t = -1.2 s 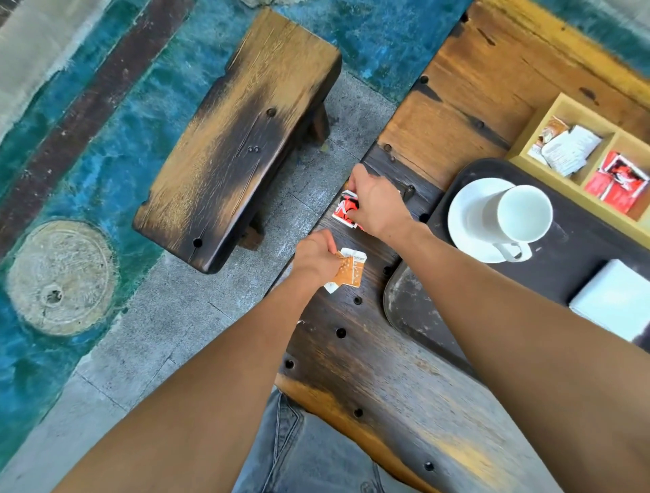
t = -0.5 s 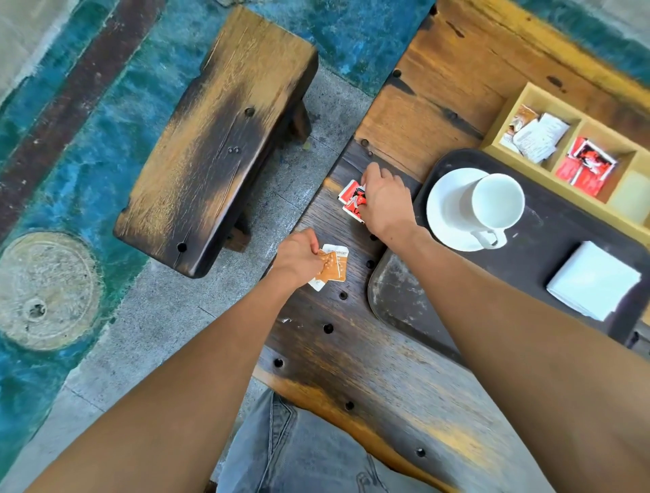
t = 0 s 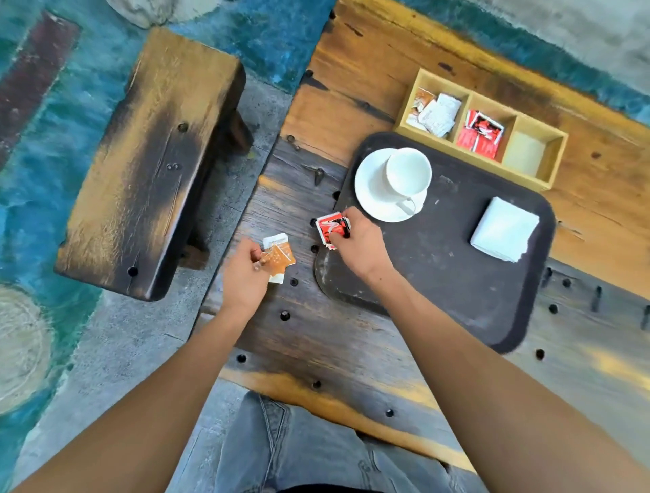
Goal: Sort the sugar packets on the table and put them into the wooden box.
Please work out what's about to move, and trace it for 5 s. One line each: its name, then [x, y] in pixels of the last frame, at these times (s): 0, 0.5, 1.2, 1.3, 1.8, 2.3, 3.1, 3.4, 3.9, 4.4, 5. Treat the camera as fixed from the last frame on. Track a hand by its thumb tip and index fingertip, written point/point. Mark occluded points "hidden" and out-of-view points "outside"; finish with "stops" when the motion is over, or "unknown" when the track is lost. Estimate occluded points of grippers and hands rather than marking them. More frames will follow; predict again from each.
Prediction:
bunch of red sugar packets: [332, 229] [437, 275] [517, 206] [517, 185] [480, 127] [479, 134] stops
bunch of orange-and-white sugar packets: [277, 256] [325, 261] [471, 150] [470, 125] [440, 113] stops
single orange-and-white sugar packet: hidden hidden hidden hidden [280, 253] [280, 253] [280, 253] [280, 253] [280, 253] [302, 267] [304, 271]
left hand: [269, 267]/[261, 263] [327, 268]/[323, 238] [466, 151]/[474, 129] [462, 129]/[471, 106] [427, 107]/[439, 95] [398, 119]/[401, 100] [371, 212]/[364, 184] [366, 217]/[352, 190] [271, 261]/[268, 233] [298, 259]/[292, 247] [301, 268]/[302, 261]
right hand: [338, 232]/[342, 226] [441, 279]/[439, 271] [521, 203]/[524, 201] [523, 180]/[528, 176] [498, 132]/[502, 119] [489, 157]/[490, 142] [425, 202]/[421, 156] [425, 200]/[412, 160] [443, 227]/[443, 191] [450, 252]/[444, 226] [446, 270]/[438, 249]

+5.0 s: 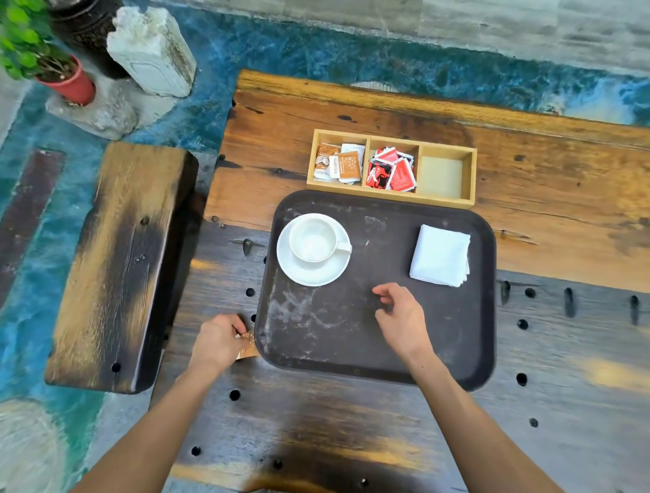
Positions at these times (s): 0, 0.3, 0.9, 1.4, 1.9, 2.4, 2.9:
single orange-and-white sugar packet: [246, 346] [244, 250] [345, 163] [330, 155] stops
left hand: [244, 342]/[243, 334] [241, 253]/[235, 247] [341, 171]/[336, 159] [285, 220]/[282, 204] [292, 278]/[273, 251] [302, 281]/[277, 254] [297, 292]/[282, 251]
right hand: [388, 314]/[376, 293] [390, 322]/[380, 303] [380, 319]/[378, 306] [375, 304]/[375, 299] [351, 249]/[337, 225] [460, 275]/[466, 236] [495, 230]/[504, 188]

